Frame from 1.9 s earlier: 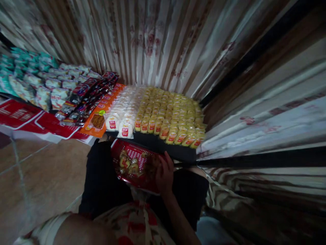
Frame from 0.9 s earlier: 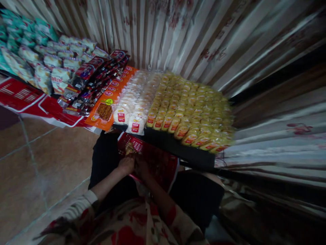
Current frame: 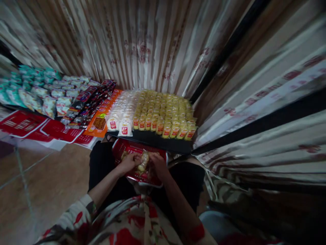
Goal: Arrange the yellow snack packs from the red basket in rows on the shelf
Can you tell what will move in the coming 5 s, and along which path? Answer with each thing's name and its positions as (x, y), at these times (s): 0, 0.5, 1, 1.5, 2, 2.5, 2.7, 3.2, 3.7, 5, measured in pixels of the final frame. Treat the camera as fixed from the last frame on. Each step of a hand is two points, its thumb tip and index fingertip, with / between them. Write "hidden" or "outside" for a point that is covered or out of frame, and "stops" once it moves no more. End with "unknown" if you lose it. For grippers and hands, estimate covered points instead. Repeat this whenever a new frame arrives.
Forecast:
yellow snack pack: (144, 161) (154, 156) (162, 154) (168, 152) (180, 145) (186, 139) (192, 139) (193, 138) (191, 136) (191, 137)
left hand: (145, 162)/(142, 160) (154, 158)/(152, 153) (155, 153)/(158, 151) (167, 157)/(164, 151) (180, 151)/(178, 147) (183, 142)/(182, 142) (189, 141)/(188, 141) (189, 142)/(190, 138) (186, 142)/(190, 142) unknown
right hand: (150, 155)/(147, 156) (158, 156)/(151, 159) (168, 154)/(169, 149) (173, 153)/(177, 148) (180, 151)/(181, 146) (183, 153)/(187, 145) (188, 154)/(192, 146) (192, 152)/(192, 145) (188, 150)/(188, 142) (133, 166)/(133, 163)

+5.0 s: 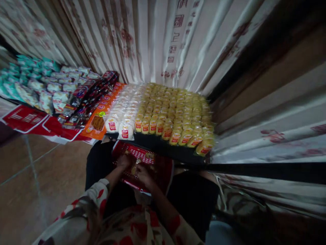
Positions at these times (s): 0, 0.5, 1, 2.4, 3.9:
yellow snack pack: (137, 165) (131, 163) (139, 163) (198, 149) (196, 146)

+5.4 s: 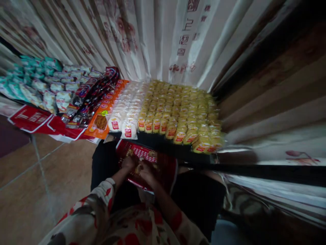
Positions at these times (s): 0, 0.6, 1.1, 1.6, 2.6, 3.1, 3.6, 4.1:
yellow snack pack: hidden (136, 168) (147, 165) (157, 164) (186, 143) stops

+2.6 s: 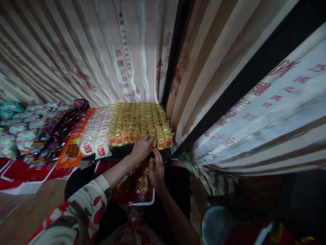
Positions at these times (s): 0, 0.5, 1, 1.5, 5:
left hand: (151, 145)/(155, 139) (147, 146)/(148, 141) (149, 152)/(153, 147) (150, 149)/(153, 150) unknown

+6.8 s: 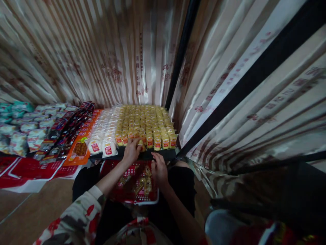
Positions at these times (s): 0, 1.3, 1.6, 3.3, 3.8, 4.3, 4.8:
yellow snack pack: hidden hidden hidden (130, 182) (131, 180) (133, 179) (138, 173)
left hand: (140, 146)/(141, 139) (143, 143)/(142, 142) (144, 145)/(143, 145) unknown
right hand: (154, 161)/(151, 153) (157, 154)/(154, 147) (158, 154)/(157, 144) (131, 192)/(129, 193) unknown

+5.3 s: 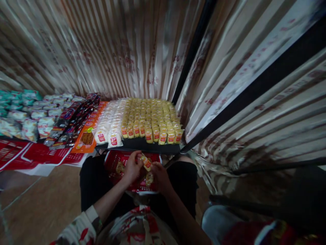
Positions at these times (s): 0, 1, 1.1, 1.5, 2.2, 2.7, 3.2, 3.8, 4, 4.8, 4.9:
yellow snack pack: (146, 162) (156, 140) (158, 140) (159, 139) (154, 141) (157, 137) stops
left hand: (141, 160)/(141, 153) (153, 139)/(156, 134) (154, 138)/(157, 133) (156, 137)/(159, 134) (153, 147)/(150, 138) (155, 143)/(157, 138) (155, 144)/(156, 140) (156, 141)/(156, 140) (156, 141)/(156, 140) (149, 138)/(148, 137) (149, 137)/(148, 137)
right hand: (151, 164)/(151, 164) (165, 148)/(159, 140) (166, 148)/(160, 140) (160, 147)/(161, 140) (162, 145)/(161, 140) (162, 145)/(161, 140) (162, 146)/(161, 141) (161, 146)/(160, 138) stops

